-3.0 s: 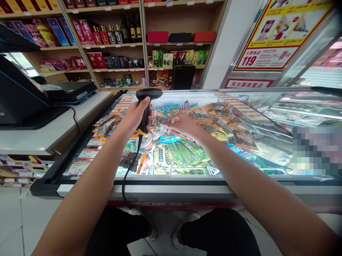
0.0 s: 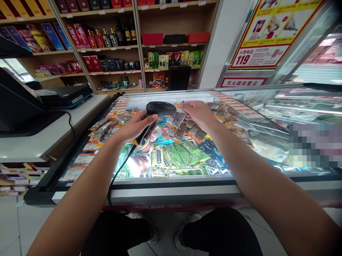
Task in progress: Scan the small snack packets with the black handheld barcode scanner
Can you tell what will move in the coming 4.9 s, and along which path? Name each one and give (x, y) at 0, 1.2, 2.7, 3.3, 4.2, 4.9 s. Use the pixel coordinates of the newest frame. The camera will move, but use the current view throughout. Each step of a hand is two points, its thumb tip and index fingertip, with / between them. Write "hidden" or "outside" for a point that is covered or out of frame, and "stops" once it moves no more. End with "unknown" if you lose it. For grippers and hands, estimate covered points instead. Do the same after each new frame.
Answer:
black handheld barcode scanner: (155, 115) (120, 113) (119, 110) (114, 107) (131, 115) (130, 113)
orange-edged snack packet: hidden hidden hidden (140, 122) (157, 112) hidden
left hand: (159, 115)/(154, 126) (123, 106)/(124, 115) (123, 107)/(123, 113) (116, 100)/(118, 108) (135, 119)/(131, 126) (133, 115)/(130, 122)

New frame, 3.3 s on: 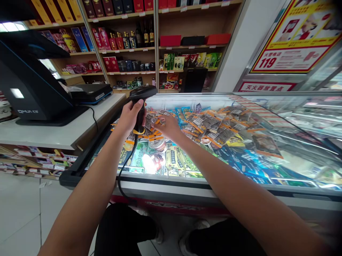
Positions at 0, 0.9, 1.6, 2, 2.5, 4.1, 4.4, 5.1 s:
black handheld barcode scanner: (141, 105) (156, 114) (155, 112) (155, 114) (157, 115) (150, 109) (151, 111) (152, 112)
orange-edged snack packet: (159, 122) (178, 112) hidden hidden hidden hidden hidden hidden
orange-edged snack packet: hidden hidden hidden (172, 127) (188, 117) hidden hidden hidden
orange-edged snack packet: hidden hidden hidden hidden hidden hidden (165, 116) (180, 103)
left hand: (144, 98)/(143, 106) (159, 117)/(154, 124) (158, 114)/(153, 120) (159, 116)/(154, 122) (162, 118)/(156, 123) (151, 97)/(154, 111) (152, 100)/(155, 113) (153, 100)/(156, 114)
right hand: (151, 124)/(157, 120) (180, 101)/(179, 104) (222, 102)/(224, 98) (168, 133)/(176, 130) (187, 131)/(194, 117) (193, 116)/(205, 109) (162, 113)/(165, 110) (174, 108)/(180, 101)

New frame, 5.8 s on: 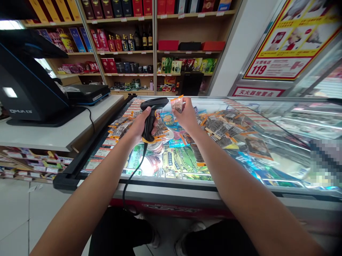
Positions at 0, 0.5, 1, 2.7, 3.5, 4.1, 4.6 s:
black handheld barcode scanner: (151, 116) (149, 115) (150, 115) (149, 115) (152, 119) (141, 111) (156, 125)
orange-edged snack packet: hidden hidden hidden (162, 118) (183, 109) hidden hidden
orange-edged snack packet: hidden hidden hidden hidden hidden (152, 127) (174, 109)
left hand: (152, 104)/(156, 117) (151, 104)/(153, 115) (153, 105)/(153, 119) (152, 104)/(151, 116) (157, 109)/(155, 121) (142, 100)/(144, 112) (163, 117)/(158, 128)
right hand: (173, 110)/(178, 102) (189, 115)/(197, 105) unknown

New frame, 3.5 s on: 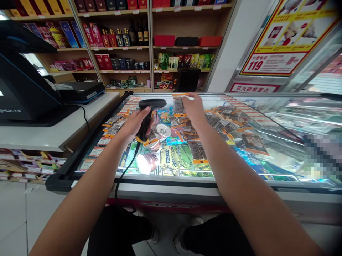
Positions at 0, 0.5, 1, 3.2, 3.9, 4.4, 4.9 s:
black handheld barcode scanner: (148, 116) (136, 108) (152, 122) (135, 108) (153, 121) (153, 121) (145, 113)
orange-edged snack packet: hidden (149, 125) (171, 106) hidden hidden hidden hidden
orange-edged snack packet: hidden hidden hidden (150, 118) (171, 102) (173, 100) (184, 99)
left hand: (153, 106)/(151, 118) (137, 96)/(139, 109) (159, 114)/(154, 125) (135, 95)/(138, 108) (160, 117)/(155, 126) (159, 118)/(154, 127) (151, 106)/(149, 116)
right hand: (186, 98)/(189, 95) (144, 132)/(148, 124) (171, 105)/(173, 108) (149, 121)/(150, 118) (173, 100)/(174, 105) (175, 99)/(176, 104) (189, 93)/(190, 102)

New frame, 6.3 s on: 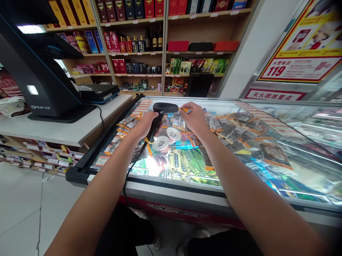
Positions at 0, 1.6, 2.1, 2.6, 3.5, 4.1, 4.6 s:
black handheld barcode scanner: (159, 118) (151, 112) (164, 123) (161, 119) (139, 103) (143, 107) (160, 118)
orange-edged snack packet: hidden (166, 122) (182, 107) (182, 113) hidden hidden hidden
orange-edged snack packet: hidden hidden hidden hidden hidden (176, 129) (188, 111)
left hand: (160, 112)/(161, 120) (149, 103)/(154, 110) (166, 119)/(168, 127) (161, 114)/(164, 121) (125, 88)/(148, 100) (134, 90)/(151, 103) (157, 103)/(167, 116)
right hand: (182, 111)/(181, 110) (166, 121)/(169, 117) (183, 110)/(186, 110) (183, 111)/(186, 109) (140, 153)/(147, 145) (175, 120)/(182, 123) (189, 100)/(192, 106)

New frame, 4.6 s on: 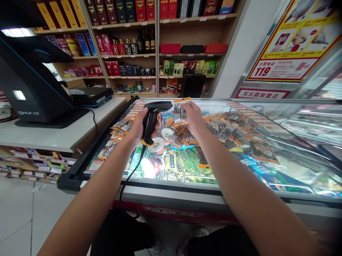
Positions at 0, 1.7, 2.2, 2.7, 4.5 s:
black handheld barcode scanner: (152, 119) (134, 108) (154, 123) (157, 124) (124, 106)
left hand: (149, 105)/(160, 118) (125, 93)/(141, 103) (155, 112)/(160, 124) (157, 114)/(164, 126) (111, 98)/(131, 102)
right hand: (181, 101)/(184, 107) (154, 112)/(155, 113) unknown

